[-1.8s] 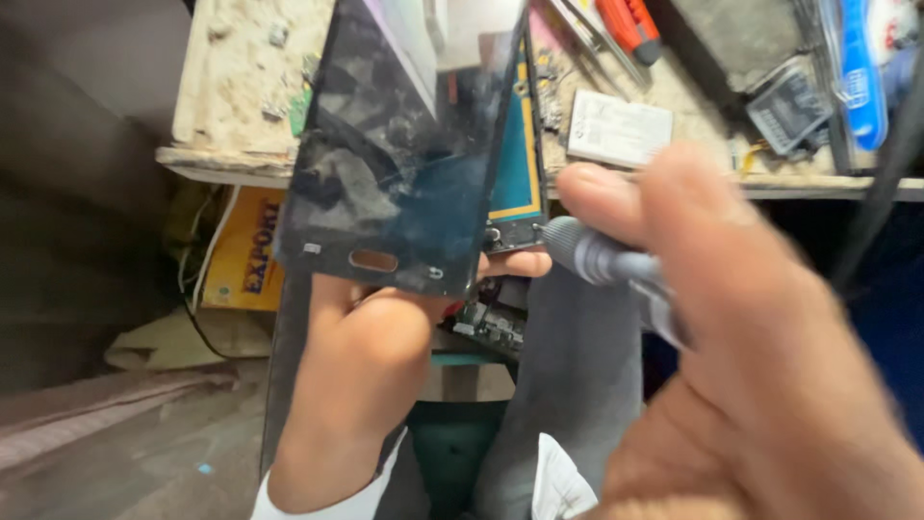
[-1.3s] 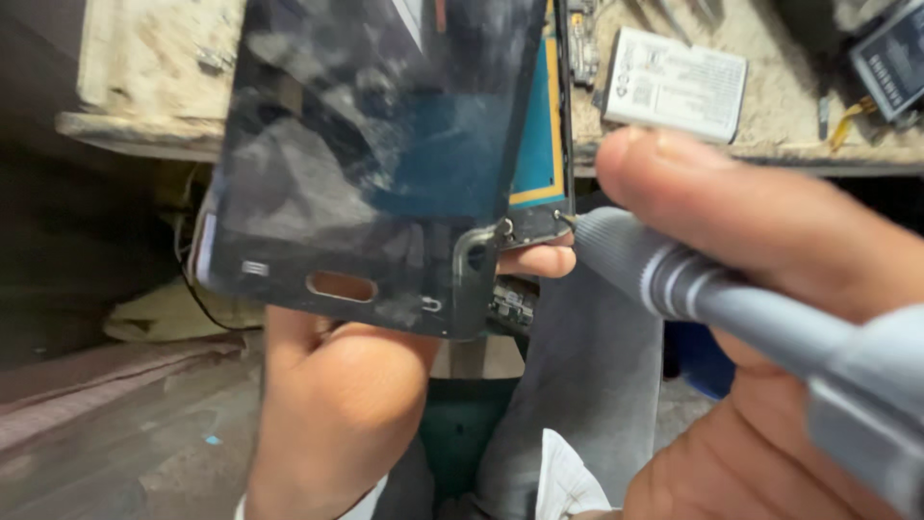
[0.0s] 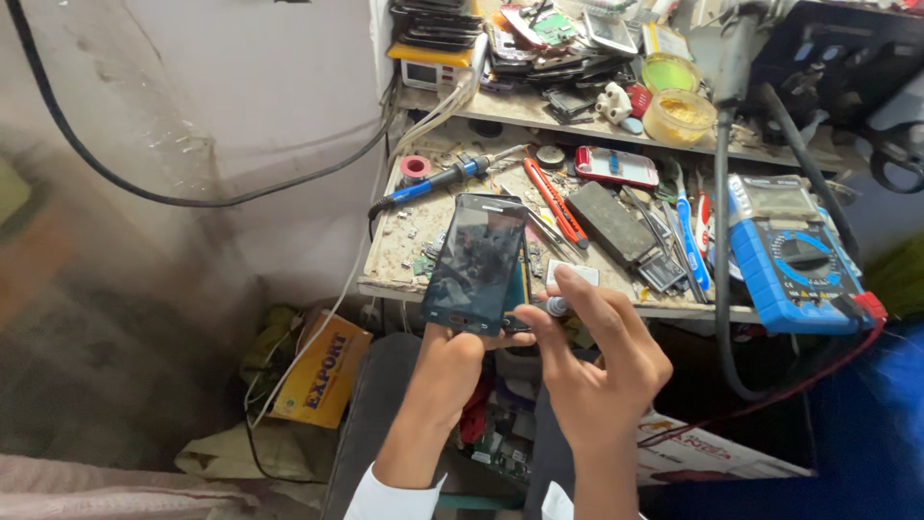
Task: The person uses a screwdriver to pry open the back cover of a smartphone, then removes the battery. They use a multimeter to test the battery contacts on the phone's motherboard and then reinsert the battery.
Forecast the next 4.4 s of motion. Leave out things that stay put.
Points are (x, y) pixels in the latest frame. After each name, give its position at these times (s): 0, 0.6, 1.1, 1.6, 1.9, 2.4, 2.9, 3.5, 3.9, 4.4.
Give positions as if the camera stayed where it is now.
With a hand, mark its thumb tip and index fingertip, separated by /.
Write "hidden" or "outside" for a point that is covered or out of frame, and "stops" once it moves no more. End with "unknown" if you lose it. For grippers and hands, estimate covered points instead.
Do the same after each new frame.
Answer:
grey precision screwdriver: (557, 305) (559, 294) (576, 289) (562, 291) (549, 301) (558, 292) (566, 286) (561, 292) stops
left hand: (488, 324)/(509, 281) (484, 319)/(505, 273) (491, 319)/(514, 279) (500, 315)/(516, 280) (492, 313)/(513, 273) (494, 320)/(515, 282) (486, 327)/(514, 281) (510, 316)/(521, 290) stops
right hand: (528, 306)/(566, 265) (529, 299)/(565, 258) (545, 288)/(585, 254) (537, 285)/(570, 254) (544, 292)/(554, 271) (550, 295)/(571, 261) (552, 286)/(584, 252) (551, 291)/(582, 259) (558, 285)/(577, 254) (527, 295)/(559, 260)

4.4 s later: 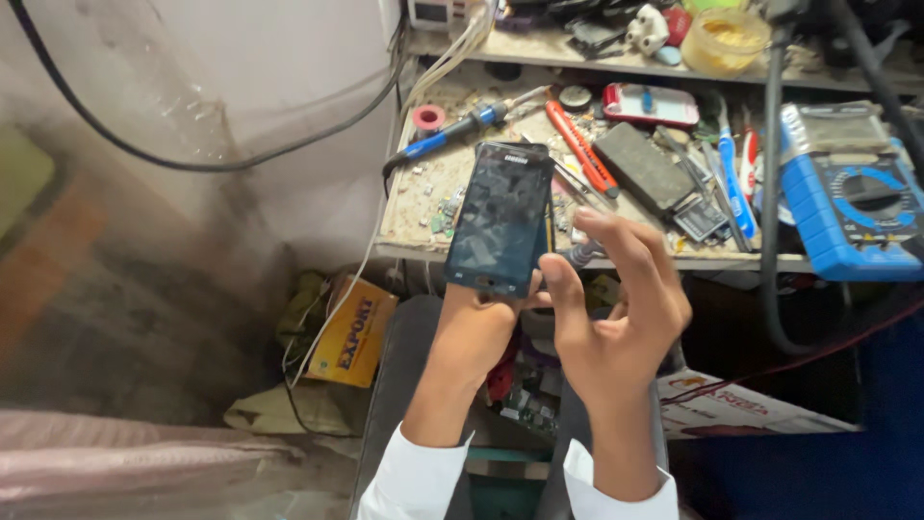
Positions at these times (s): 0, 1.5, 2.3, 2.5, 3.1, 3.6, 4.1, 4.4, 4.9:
left hand: (530, 274)/(530, 234) (535, 279)/(538, 246) (521, 271)/(536, 255) (529, 275)/(537, 254) (533, 281)/(542, 250) (534, 272)/(539, 247) (533, 273)/(539, 242) (530, 275)/(536, 250) (532, 271)/(532, 249)
right hand: (550, 252)/(587, 209) (559, 276)/(575, 219) (593, 259)/(630, 210) (584, 251)/(625, 208) (559, 245)/(609, 203) (562, 253)/(618, 205) (581, 261)/(603, 216) (557, 244)/(617, 203) (576, 251)/(620, 197)

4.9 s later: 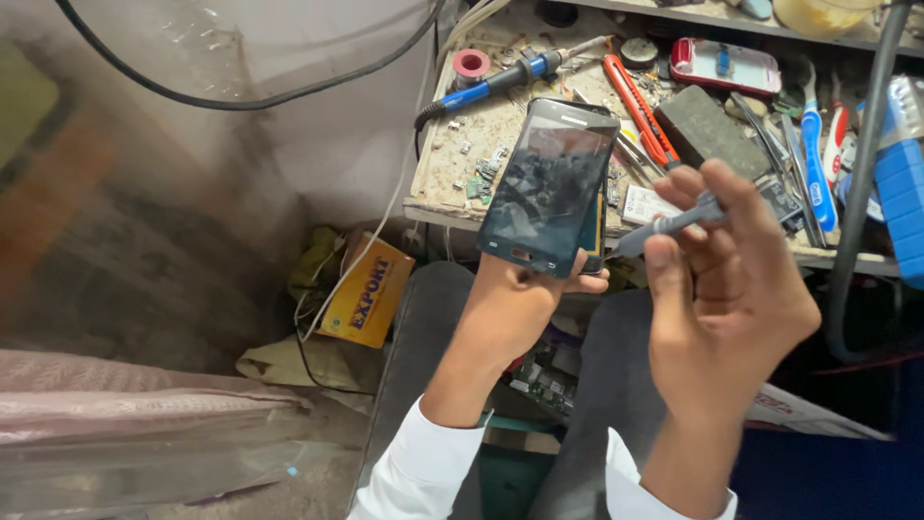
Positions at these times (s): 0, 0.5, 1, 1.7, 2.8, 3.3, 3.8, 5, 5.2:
grey precision screwdriver: (663, 228) (660, 229) (672, 228) (671, 231) (682, 227) (679, 223) (679, 224) (679, 229) (671, 229)
right hand: (643, 231)/(711, 172) (634, 234)/(687, 172) (637, 232)/(706, 175) (644, 229)/(719, 177) (639, 232)/(707, 182) (658, 247)/(727, 169) (631, 232)/(714, 166) (630, 234)/(728, 165) (622, 241)/(710, 156)

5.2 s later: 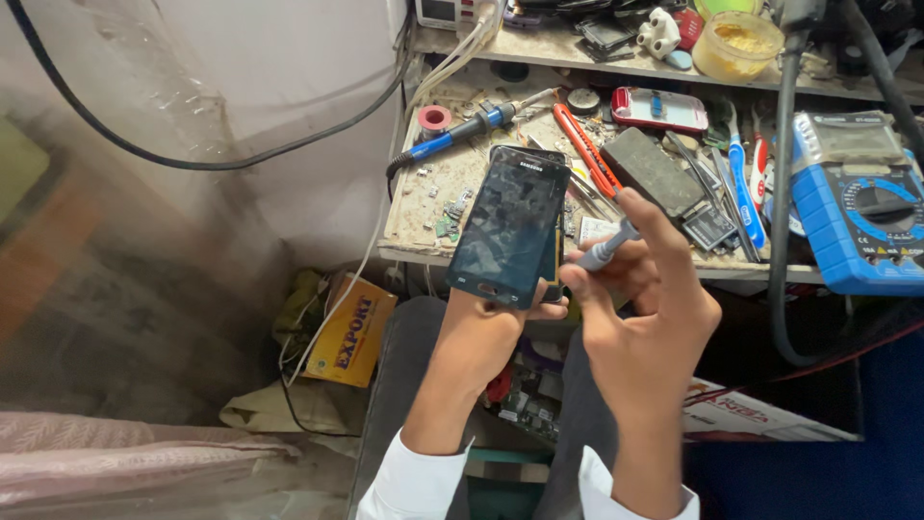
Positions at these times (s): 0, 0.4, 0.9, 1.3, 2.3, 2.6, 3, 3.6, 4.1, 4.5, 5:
Samsung smartphone with loose screen: (508, 227) (506, 219) (531, 233) (544, 238) (535, 236) (534, 237) (551, 247) (593, 291) (563, 317) (511, 291) (472, 293)
grey precision screwdriver: (603, 251) (611, 284) (618, 319) (623, 341) (632, 330) (635, 327) (635, 324) (679, 363) (644, 362) (651, 283) (665, 189)
left hand: (537, 282)/(542, 255) (539, 273)/(536, 241) (542, 316)/(545, 240) (560, 305)/(537, 253) (547, 298)/(490, 197) (533, 289)/(480, 199) (541, 311)/(505, 196) (573, 322)/(587, 262) (482, 271)/(615, 306) (463, 248)/(545, 258) (436, 250)/(480, 266)
right hand: (566, 264)/(626, 189) (663, 275)/(651, 231) (572, 265)/(562, 274) (582, 259)/(572, 269) (578, 249)/(583, 236) (575, 248)/(577, 233) (600, 212)/(592, 245) (650, 216)/(623, 238) (599, 243)/(588, 267) (656, 253)/(689, 165) (626, 173)/(685, 104)

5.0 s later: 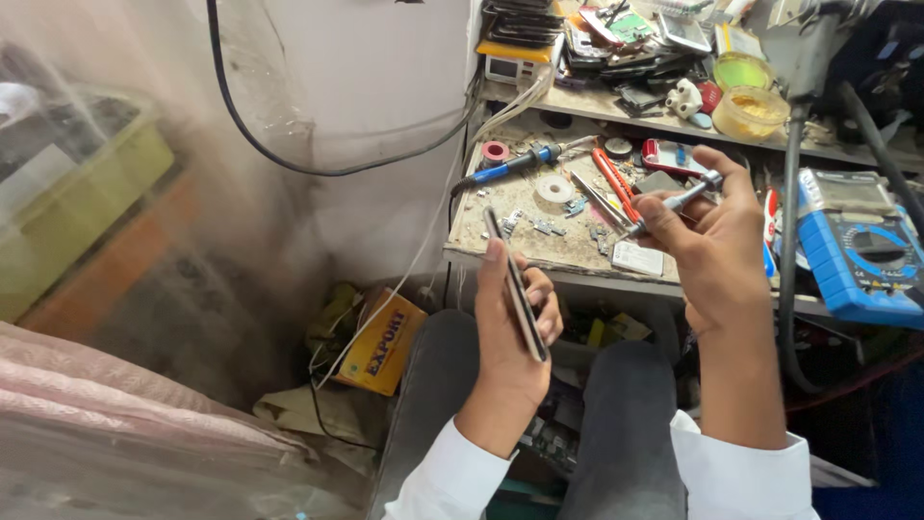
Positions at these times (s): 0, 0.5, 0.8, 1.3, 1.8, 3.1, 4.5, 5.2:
Samsung smartphone with loose screen: (515, 285) (514, 281) (513, 281) (517, 283) (519, 284) (539, 294) (513, 312) (510, 323)
grey precision screwdriver: (676, 204) (628, 219) (591, 205) (548, 211) stops
long metal tweezers: (602, 202) (602, 202) (597, 200) (590, 198) (585, 196) (664, 260) (699, 291) (675, 288)
left hand: (491, 246)/(522, 264) (479, 249)/(520, 256) (479, 250)/(517, 257) (483, 249)/(523, 255) (488, 252)/(521, 257) (553, 308)/(536, 268) (572, 312)/(501, 306) (582, 311)/(501, 312)
right hand: (644, 199)/(690, 154) (585, 228)/(678, 154) (581, 244)/(598, 163) (549, 223)/(564, 202) (594, 218)/(609, 206) (599, 284)/(616, 258) (612, 289)/(637, 300) (595, 292)/(609, 303)

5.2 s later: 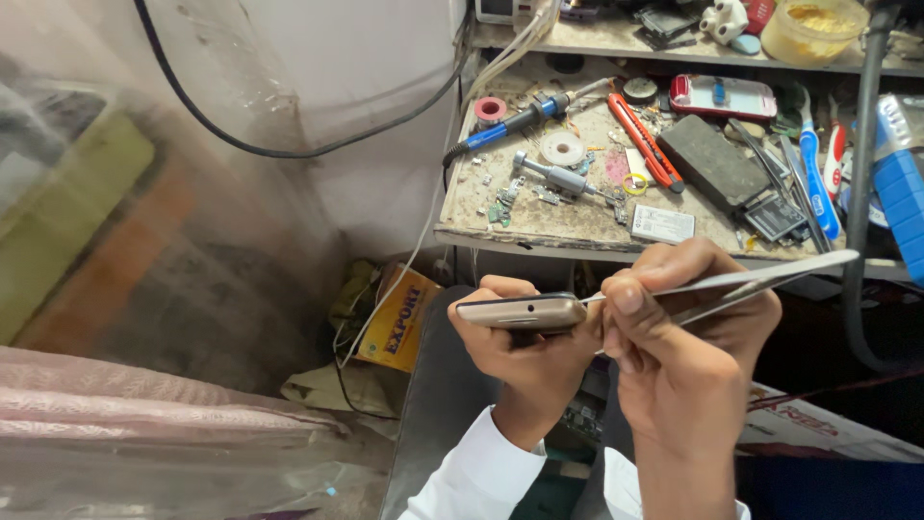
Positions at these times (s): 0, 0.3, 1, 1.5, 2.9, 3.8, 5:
Samsung smartphone with loose screen: (521, 313) (529, 318) (526, 300) (519, 316) (515, 341) (522, 353) (567, 287)
long metal tweezers: (726, 286) (697, 257) (725, 262) (728, 283) (754, 334) (715, 278) (749, 244)
left hand: (608, 294)/(509, 302) (618, 308)/(519, 309) (609, 315)/(520, 287) (608, 316)/(504, 295) (600, 317)/(500, 326) (594, 320)/(502, 336) (635, 307)/(519, 229)
right hand: (618, 282)/(637, 295) (617, 283)/(639, 277) (631, 279)/(662, 278) (626, 295)/(653, 295) (620, 314)/(661, 328) (607, 310)/(647, 310) (626, 253)/(644, 268)

